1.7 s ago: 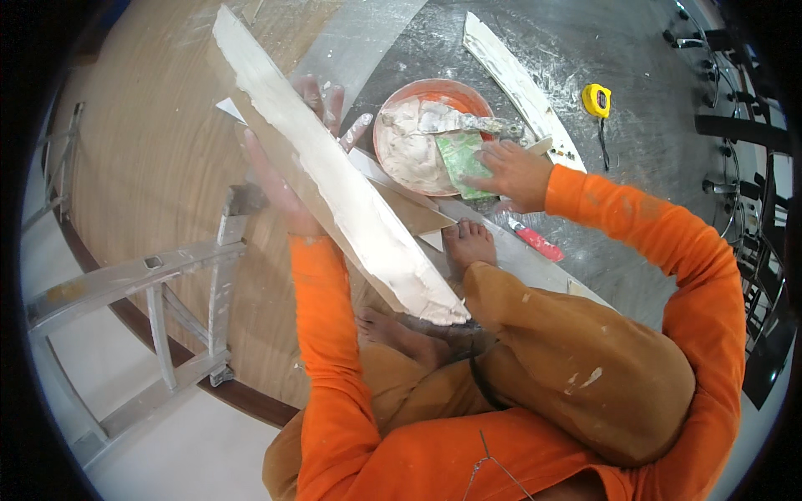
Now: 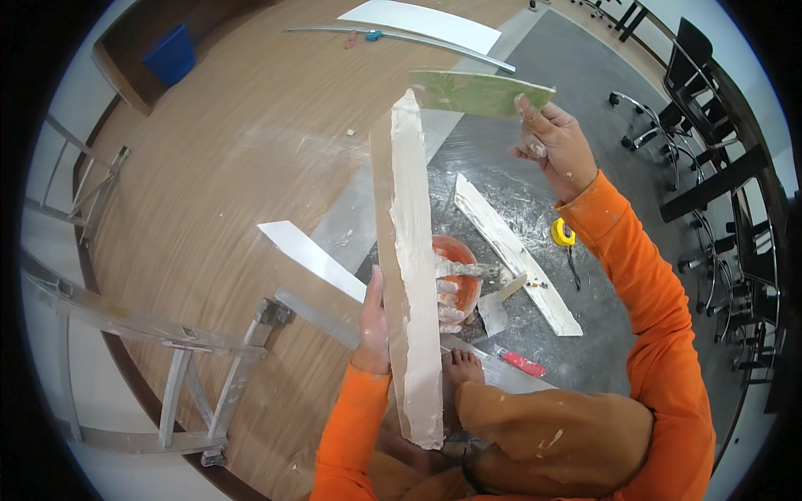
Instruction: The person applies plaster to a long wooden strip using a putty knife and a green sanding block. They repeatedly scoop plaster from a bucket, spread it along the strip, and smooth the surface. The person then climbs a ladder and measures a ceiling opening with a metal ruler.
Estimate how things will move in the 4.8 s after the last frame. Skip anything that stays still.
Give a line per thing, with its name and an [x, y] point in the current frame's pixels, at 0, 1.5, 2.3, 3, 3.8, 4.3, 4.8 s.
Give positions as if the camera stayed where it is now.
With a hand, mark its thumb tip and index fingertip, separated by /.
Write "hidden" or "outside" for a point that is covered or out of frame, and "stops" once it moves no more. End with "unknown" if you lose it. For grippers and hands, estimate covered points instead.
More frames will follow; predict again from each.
long plaster-coated wooden strip: [409, 266] [403, 259] [373, 250] [398, 273] [404, 260] [396, 255] [426, 249]
flat green plaster spreader: [482, 95] [440, 195] [459, 237] [436, 223] [451, 225] [480, 217] [475, 117]
left hand: [375, 269]/[432, 258] [366, 263]/[419, 255] [335, 257]/[388, 248] [359, 266]/[415, 254] [371, 260]/[420, 242] [363, 260]/[413, 242] [398, 263]/[445, 253]
right hand: [521, 105]/[509, 107] [457, 238]/[437, 213] [478, 268]/[451, 241] [456, 263]/[435, 232] [479, 265]/[445, 220] [505, 249]/[468, 204] [500, 153]/[469, 106]

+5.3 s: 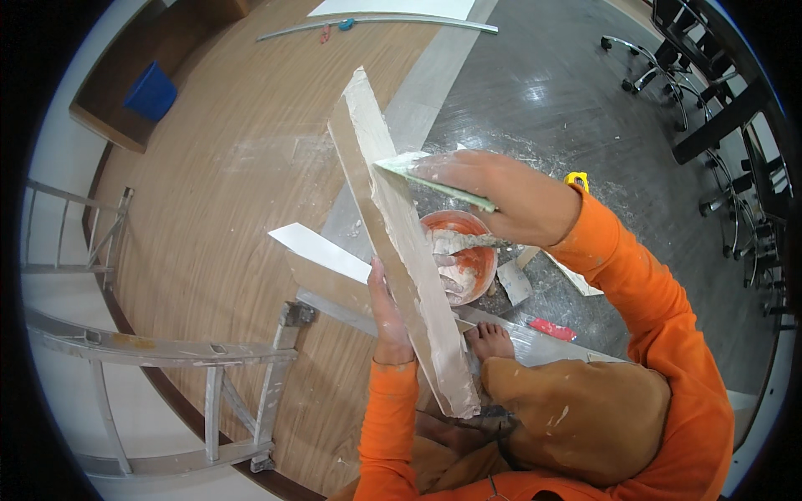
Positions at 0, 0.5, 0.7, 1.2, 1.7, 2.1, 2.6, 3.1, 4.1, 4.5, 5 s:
long plaster-coated wooden strip: [397, 240] [420, 225] [410, 225] [425, 225] [390, 250] [387, 246] [395, 244] [396, 247] [387, 285] [362, 310] [352, 316]
flat green plaster spreader: [435, 179] [428, 100] [420, 128] [440, 89] [411, 218] [416, 196] [411, 197] [414, 192] [398, 278] [430, 353] [463, 376]
left hand: [373, 257]/[422, 234] [391, 258]/[443, 244] [384, 258]/[440, 240] [395, 256]/[450, 237] [365, 269]/[404, 244] [366, 261]/[414, 231] [371, 265]/[415, 238] [376, 260]/[428, 235] [352, 278]/[392, 254] [309, 292]/[341, 260] [297, 302]/[317, 275]
right hand: [475, 194]/[417, 160] [452, 148]/[417, 91] [445, 190]/[408, 128] [482, 136]/[423, 78] [443, 274]/[398, 221] [450, 242]/[397, 195] [448, 232]/[392, 195] [454, 235]/[402, 196] [434, 297]/[389, 279] [474, 374]/[418, 363] [510, 402]/[452, 391]

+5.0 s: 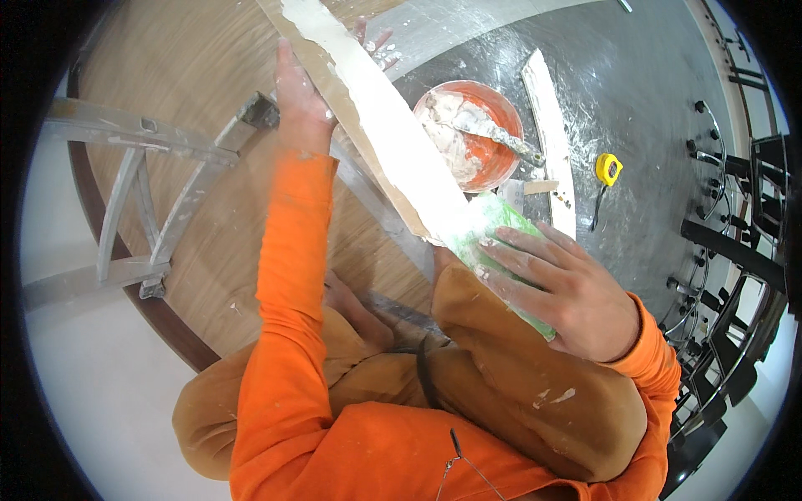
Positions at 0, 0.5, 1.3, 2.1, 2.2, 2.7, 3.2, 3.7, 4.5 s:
long plaster-coated wooden strip: [358, 94] [360, 94] [354, 95] [342, 96] [350, 115] [392, 182] [421, 212] [422, 207] [419, 206]
flat green plaster spreader: [504, 257] [541, 256] [506, 232] [515, 218] [519, 219] [446, 322] [402, 356] [424, 313] [425, 326]
left hand: [292, 37]/[346, 16] [299, 41]/[348, 17] [291, 41]/[325, 11] [257, 46]/[306, 13] [274, 48]/[317, 21] [360, 78]/[405, 80] [400, 112]/[435, 118] [399, 97]/[435, 98] [399, 98]/[439, 99]
right hand: [542, 325]/[488, 272] [587, 294]/[537, 270] [526, 289]/[504, 260] [541, 287]/[515, 239] [547, 287]/[520, 252] [491, 330]/[456, 341] [447, 348]/[411, 361] [467, 319]/[435, 325] [463, 329]/[430, 337]

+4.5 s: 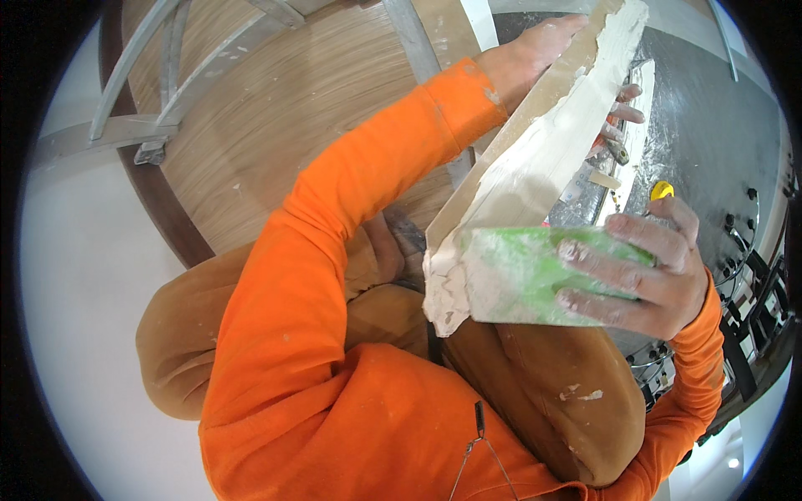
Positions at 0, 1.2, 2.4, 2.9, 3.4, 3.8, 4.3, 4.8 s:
long plaster-coated wooden strip: [551, 132] [561, 149] [675, 113] [706, 106] [752, 109] hidden [754, 96] [729, 103]
flat green plaster spreader: [558, 276] [570, 280] [734, 149] [745, 155] hidden hidden hidden [770, 158]
left hand: [597, 18]/[620, 45] [619, 42]/[635, 69] [711, 49]/[719, 92] [722, 58]/[724, 78] unknown
right hand: [597, 294]/[570, 293] [604, 312]/[584, 306] [745, 184]/[743, 161] [756, 197]/[754, 180] unknown

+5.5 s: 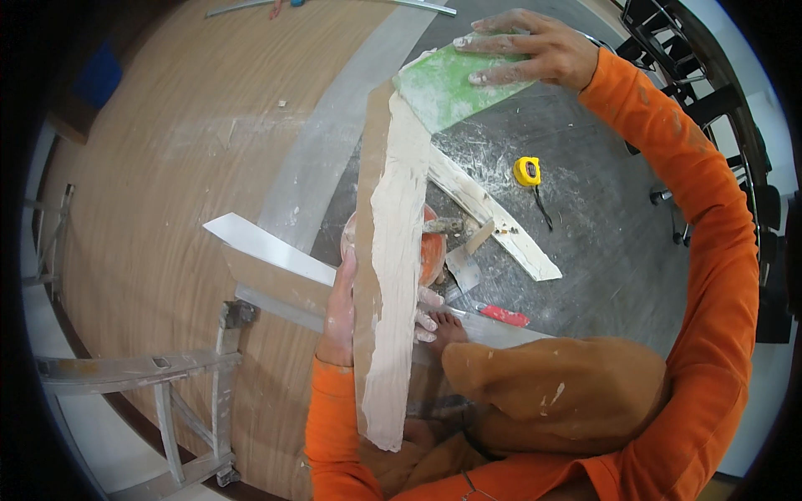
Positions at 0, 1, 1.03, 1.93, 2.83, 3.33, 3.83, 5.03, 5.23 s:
long plaster-coated wooden strip: [388, 250] [353, 282] [353, 284] [337, 277] [338, 276] [337, 278] [339, 290] stops
flat green plaster spreader: [461, 81] [413, 182] [410, 187] [364, 208] [373, 238] [378, 304] [396, 227] [352, 58] [353, 77]
left hand: [341, 249]/[392, 243] [300, 261]/[377, 238] [301, 262]/[375, 238] [292, 259]/[350, 228] [288, 258]/[350, 230] [284, 262]/[335, 232] [281, 260]/[351, 231] [291, 269]/[373, 238] [289, 271]/[353, 234]
right hand: [518, 71]/[478, 76] [461, 195]/[422, 194] [457, 202]/[420, 201] [422, 229]/[362, 207] [417, 261]/[363, 230] [414, 328]/[368, 306] [429, 251]/[388, 221] [376, 77]/[352, 46] [387, 89]/[363, 65]

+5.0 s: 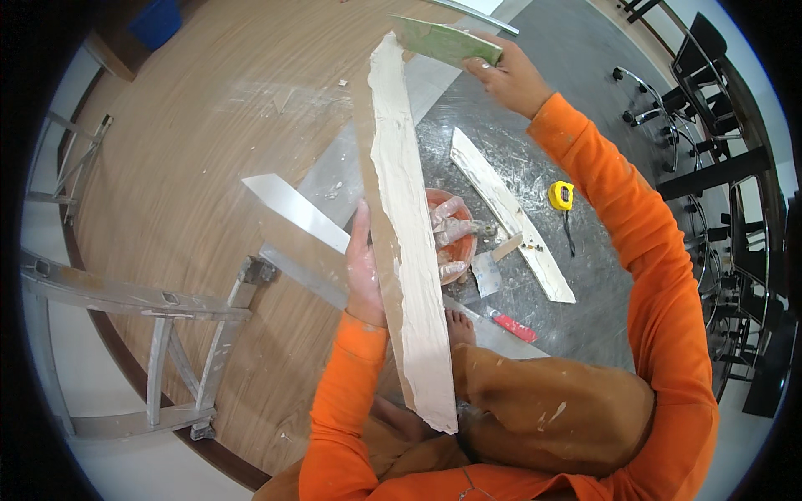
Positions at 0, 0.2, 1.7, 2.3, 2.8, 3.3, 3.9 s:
long plaster-coated wooden strip: [401, 228] [393, 231] [361, 240] [361, 238] [341, 256] [331, 246] [356, 251]
flat green plaster spreader: [446, 44] [442, 59] [413, 140] [396, 165] [393, 272] [423, 247] [383, 208]
left hand: [357, 200]/[438, 190] [349, 206]/[416, 187] [306, 223]/[374, 181] [311, 220]/[377, 187] [277, 230]/[330, 183] [272, 226]/[318, 180] [293, 230]/[341, 197]
right hand: [463, 63]/[448, 34] [470, 76]/[451, 53] [446, 177]/[416, 129] [431, 204]/[395, 161] [442, 305]/[397, 276] [453, 278]/[425, 247] [412, 245]/[379, 201]

